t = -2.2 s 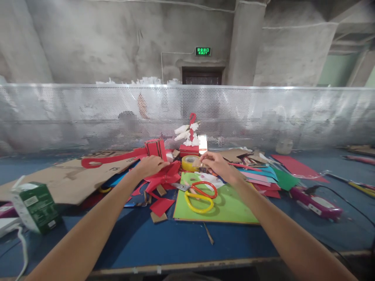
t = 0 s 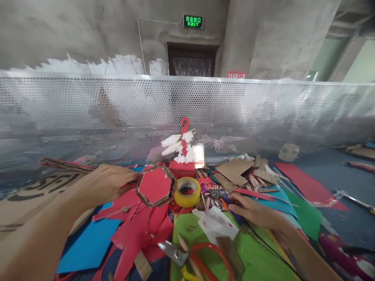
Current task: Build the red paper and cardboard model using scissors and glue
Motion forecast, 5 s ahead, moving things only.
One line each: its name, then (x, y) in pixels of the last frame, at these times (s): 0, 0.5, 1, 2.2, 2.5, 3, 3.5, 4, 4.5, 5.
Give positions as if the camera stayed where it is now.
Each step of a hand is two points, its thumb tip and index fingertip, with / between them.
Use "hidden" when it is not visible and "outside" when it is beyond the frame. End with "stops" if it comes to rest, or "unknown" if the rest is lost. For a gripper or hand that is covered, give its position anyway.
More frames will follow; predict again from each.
red cardboard model with hexagonal body and long neck: (149, 185) (148, 189) (145, 189) (148, 194) (147, 193) (148, 194) (146, 193) stops
blue hot glue gun: (227, 201) (226, 195) (194, 185) (193, 184) (194, 185) (193, 184) (193, 186) (194, 187) (193, 189) (191, 189)
left hand: (136, 181)/(134, 184) (130, 188)/(133, 183) (130, 194)/(131, 193) (134, 197)/(137, 197) (133, 197)/(135, 196) (133, 196)/(134, 198) (132, 196)/(136, 196) (129, 195)/(131, 195) stops
right hand: (228, 205)/(225, 201) (227, 207)/(230, 212) (192, 195)/(193, 195) (189, 192)/(192, 195) (191, 193)/(195, 196) (190, 193)/(194, 194) (190, 193)/(197, 197) (191, 194)/(190, 191) (188, 197)/(197, 202) (193, 195)/(196, 203)

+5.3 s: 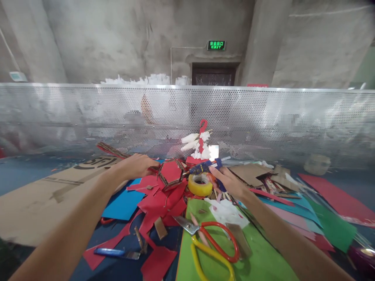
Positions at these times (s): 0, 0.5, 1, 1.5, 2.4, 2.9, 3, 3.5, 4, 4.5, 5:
blue hot glue gun: (207, 166) (209, 161) (204, 169) (199, 176) (203, 173) (204, 174) (204, 172) (203, 174) (204, 174) (200, 180) (202, 178)
right hand: (209, 167)/(210, 183) (215, 175)/(207, 175) (201, 174)/(208, 184) (197, 180)/(198, 184) (199, 178)/(202, 181) (201, 179)/(202, 181) (201, 177)/(203, 181) (199, 179)/(203, 182) (201, 179)/(204, 181) (195, 185)/(198, 185) (199, 184)/(202, 184)

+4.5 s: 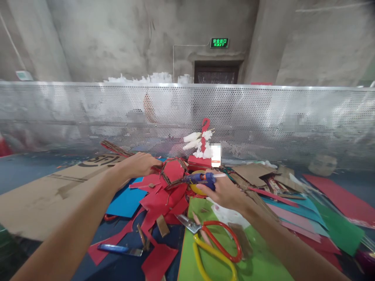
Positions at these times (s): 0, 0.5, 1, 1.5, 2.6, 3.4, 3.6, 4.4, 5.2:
blue hot glue gun: (202, 179) (204, 176) (202, 179) (201, 180) (198, 183) (208, 174) (208, 174) (204, 177) (201, 180)
right hand: (198, 184)/(201, 184) (201, 183)/(205, 183) (199, 184)/(202, 185) (198, 185)/(201, 185) (195, 187)/(199, 186) (204, 179)/(212, 181) (205, 178)/(212, 179) (201, 181)/(209, 183) (198, 185)/(203, 185)

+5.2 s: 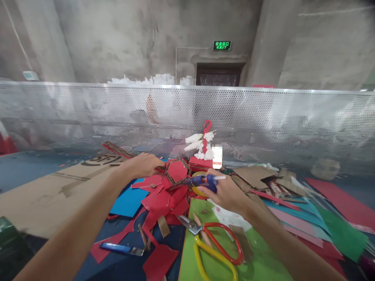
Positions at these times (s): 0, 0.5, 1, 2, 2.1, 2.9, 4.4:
blue hot glue gun: (203, 181) (202, 183) (205, 182) (209, 177) (210, 177) (212, 179) (211, 170)
right hand: (200, 186)/(205, 186) (200, 187)/(206, 187) (203, 188)/(206, 185) (206, 180)/(213, 181) (206, 181)/(213, 182) (209, 183)/(213, 184) (209, 173)/(212, 176)

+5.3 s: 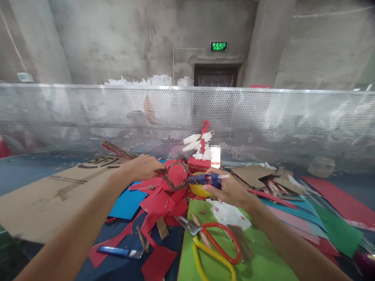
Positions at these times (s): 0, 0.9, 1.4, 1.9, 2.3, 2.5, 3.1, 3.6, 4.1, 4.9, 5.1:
blue hot glue gun: (207, 180) (206, 179) (208, 177) (209, 171) stops
right hand: (204, 185)/(207, 182) (201, 183)/(208, 185) (205, 183)/(210, 181) (206, 175)/(212, 176) (206, 174)/(210, 175) (206, 177)/(212, 179) (204, 179)/(210, 180) (204, 178)/(206, 182) (206, 175)/(207, 181) (205, 176)/(209, 181) (205, 178)/(212, 180)

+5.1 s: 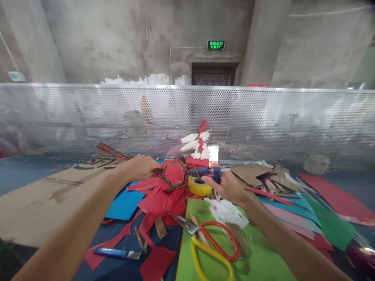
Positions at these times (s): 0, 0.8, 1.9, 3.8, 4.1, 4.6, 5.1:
blue hot glue gun: (207, 172) (201, 179) (214, 165) (209, 199) stops
small brown cardboard rectangle: (240, 238) (240, 238) (240, 238) (241, 234) (234, 212) (191, 168) (182, 173)
right hand: (203, 177)/(210, 180) (197, 184)/(203, 184) (211, 171)/(215, 178) (247, 236)/(244, 237) (240, 201)/(236, 203) (194, 168)/(195, 160) (184, 170)/(191, 167)

